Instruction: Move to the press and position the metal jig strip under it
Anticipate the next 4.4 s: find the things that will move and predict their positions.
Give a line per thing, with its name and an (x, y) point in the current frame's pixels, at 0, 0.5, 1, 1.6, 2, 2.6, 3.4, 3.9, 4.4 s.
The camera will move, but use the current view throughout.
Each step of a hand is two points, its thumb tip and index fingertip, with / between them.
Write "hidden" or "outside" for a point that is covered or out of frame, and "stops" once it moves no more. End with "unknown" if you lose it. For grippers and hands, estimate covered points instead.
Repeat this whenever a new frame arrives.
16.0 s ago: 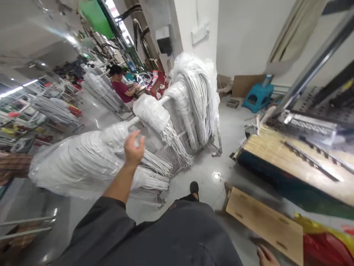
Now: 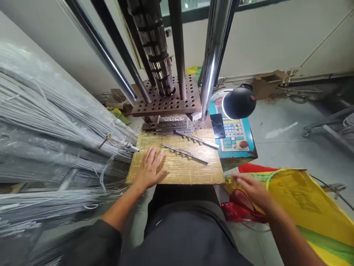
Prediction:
metal jig strip: (185, 154) (185, 154) (185, 154) (183, 152) (180, 148) (179, 147) (182, 145) (183, 143) (186, 141)
right hand: (236, 169)/(230, 164) (222, 126)/(220, 125) (222, 133)/(225, 123) (198, 165)/(191, 156) (195, 153)/(185, 150) (196, 152)/(188, 147) unknown

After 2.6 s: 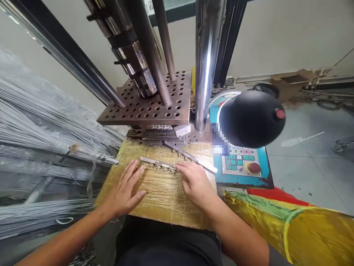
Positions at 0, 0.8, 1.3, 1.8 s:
metal jig strip: (163, 165) (166, 163) (168, 162) (169, 160)

